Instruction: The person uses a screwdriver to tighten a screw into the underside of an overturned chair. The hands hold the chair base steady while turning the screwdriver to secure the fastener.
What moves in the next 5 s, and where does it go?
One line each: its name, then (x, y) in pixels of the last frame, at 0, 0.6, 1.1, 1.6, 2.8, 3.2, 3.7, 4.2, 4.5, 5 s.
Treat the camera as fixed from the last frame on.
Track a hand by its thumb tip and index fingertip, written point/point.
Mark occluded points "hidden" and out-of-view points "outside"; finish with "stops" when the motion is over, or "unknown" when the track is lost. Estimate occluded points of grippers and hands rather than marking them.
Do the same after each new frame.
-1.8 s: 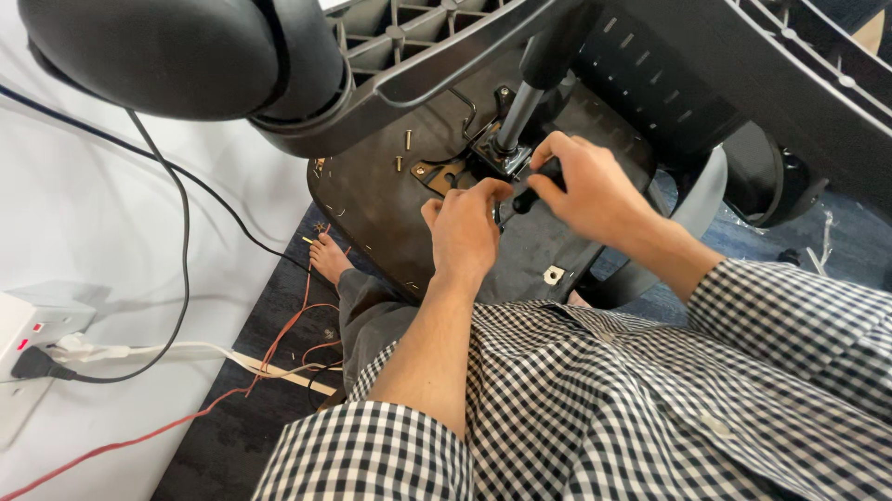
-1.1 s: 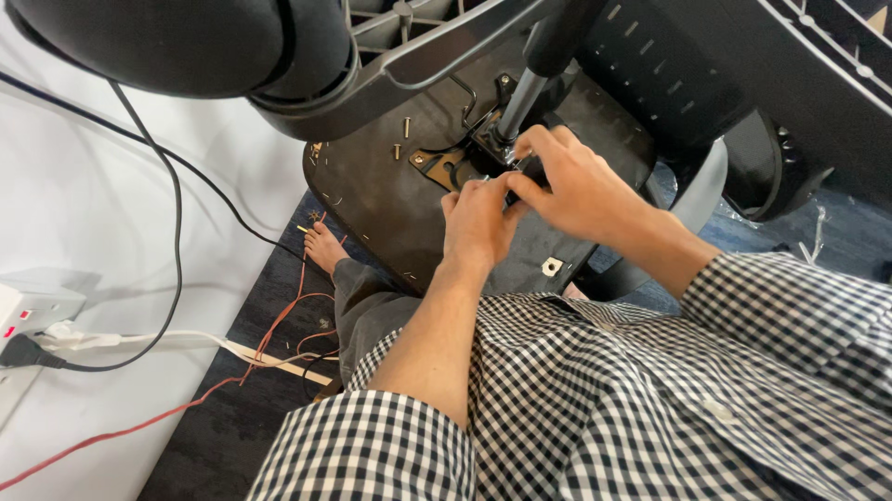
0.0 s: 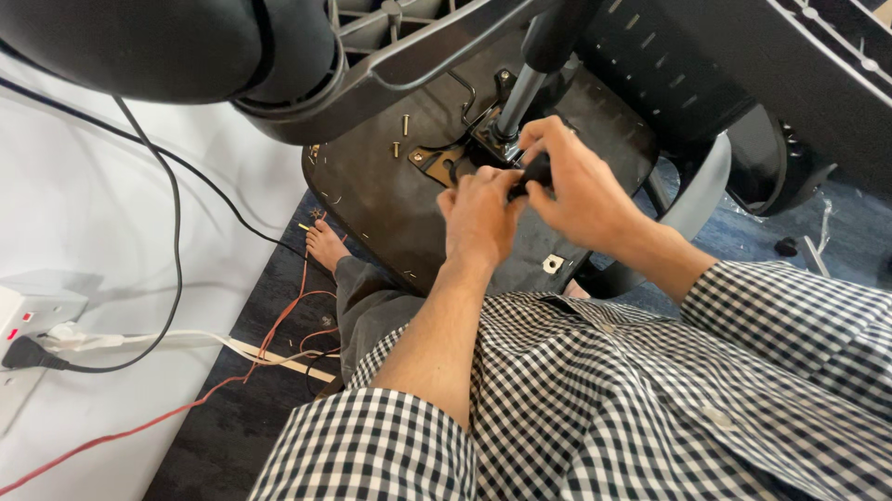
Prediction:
left hand: (524, 198)/(521, 170) (520, 199)/(519, 180) (524, 204)/(520, 184) (526, 200)/(524, 180) (521, 203)/(514, 176) (521, 205)/(518, 182) (533, 199)/(529, 171) (515, 208)/(507, 188) (518, 204)/(520, 181) (515, 208)/(511, 186)
right hand: (529, 184)/(527, 139) (523, 185)/(528, 160) (515, 182)/(528, 158) (521, 181)/(534, 156) (523, 195)/(519, 162) (524, 184)/(526, 156) (527, 173)/(537, 148) (511, 183)/(524, 160) (521, 194)/(520, 163) (518, 193)/(525, 163)

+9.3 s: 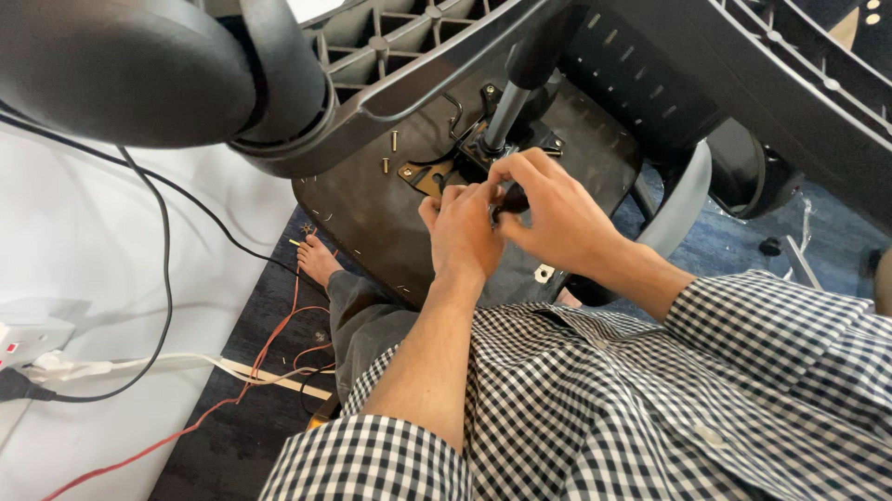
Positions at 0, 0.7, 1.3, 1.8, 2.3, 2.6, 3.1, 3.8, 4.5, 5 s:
left hand: (500, 223)/(500, 194) (502, 217)/(496, 193) (512, 206)/(509, 180) (505, 219)/(499, 201) (511, 225)/(501, 204) (506, 220)/(507, 191) stops
right hand: (506, 220)/(497, 179) (506, 205)/(514, 164) (514, 184)/(525, 159) (504, 205)/(513, 178) (511, 202)/(519, 188) (509, 200)/(514, 175) (510, 206)/(514, 185) (511, 207)/(514, 178) (507, 213)/(508, 186) (509, 195)/(517, 168)

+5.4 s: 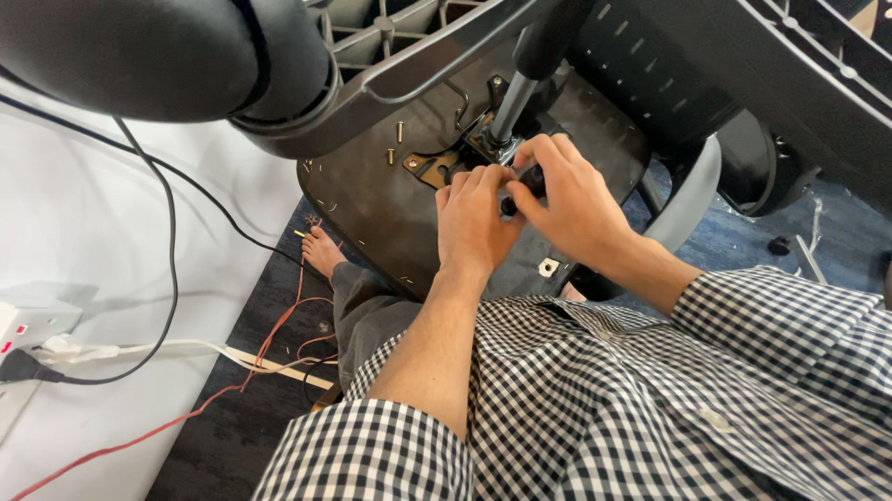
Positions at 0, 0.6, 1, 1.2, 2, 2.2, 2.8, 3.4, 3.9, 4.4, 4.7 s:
right hand: (515, 191)/(521, 163) (521, 199)/(511, 164) (516, 192)/(518, 162) (520, 189)/(521, 163) (517, 185)/(520, 160) (513, 189)/(521, 158) (522, 190)/(515, 164) (511, 193)/(519, 162) (519, 191)/(517, 166) (517, 204)/(512, 179) (520, 192)/(515, 166)

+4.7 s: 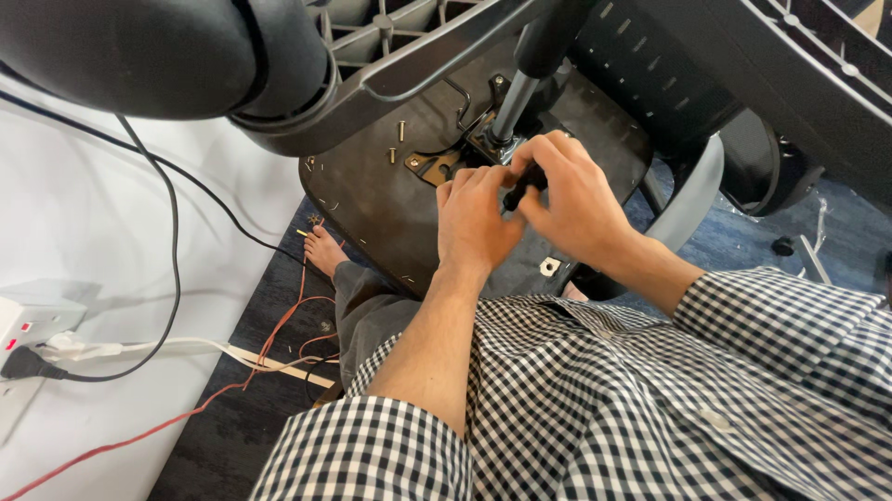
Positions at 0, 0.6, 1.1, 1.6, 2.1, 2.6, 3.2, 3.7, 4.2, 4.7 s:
left hand: (522, 203)/(516, 176) (523, 209)/(509, 180) (521, 211)/(518, 176) (514, 206)/(515, 184) (510, 210)/(512, 182) (517, 212)/(507, 188) (521, 213)/(517, 175) (509, 216)/(514, 186) (511, 212)/(505, 189) (512, 218)/(504, 190)
right hand: (524, 190)/(519, 164) (512, 194)/(526, 166) (522, 197)/(515, 168) (518, 204)/(517, 170) (515, 196)/(518, 172) (517, 194)/(523, 171) (519, 190)/(518, 164) (513, 205)/(505, 175) (515, 199)/(516, 179) (513, 200)/(525, 176)

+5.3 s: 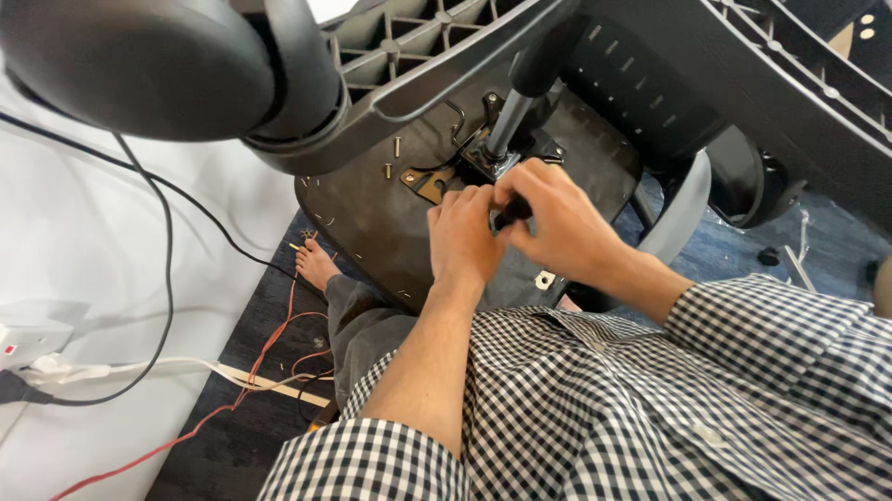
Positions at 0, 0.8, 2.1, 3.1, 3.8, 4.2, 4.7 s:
right hand: (510, 229)/(504, 197) (505, 202)/(514, 179) (509, 218)/(509, 193) (503, 204)/(514, 184) (506, 203)/(515, 174) (501, 220)/(507, 188) (508, 213)/(513, 184)

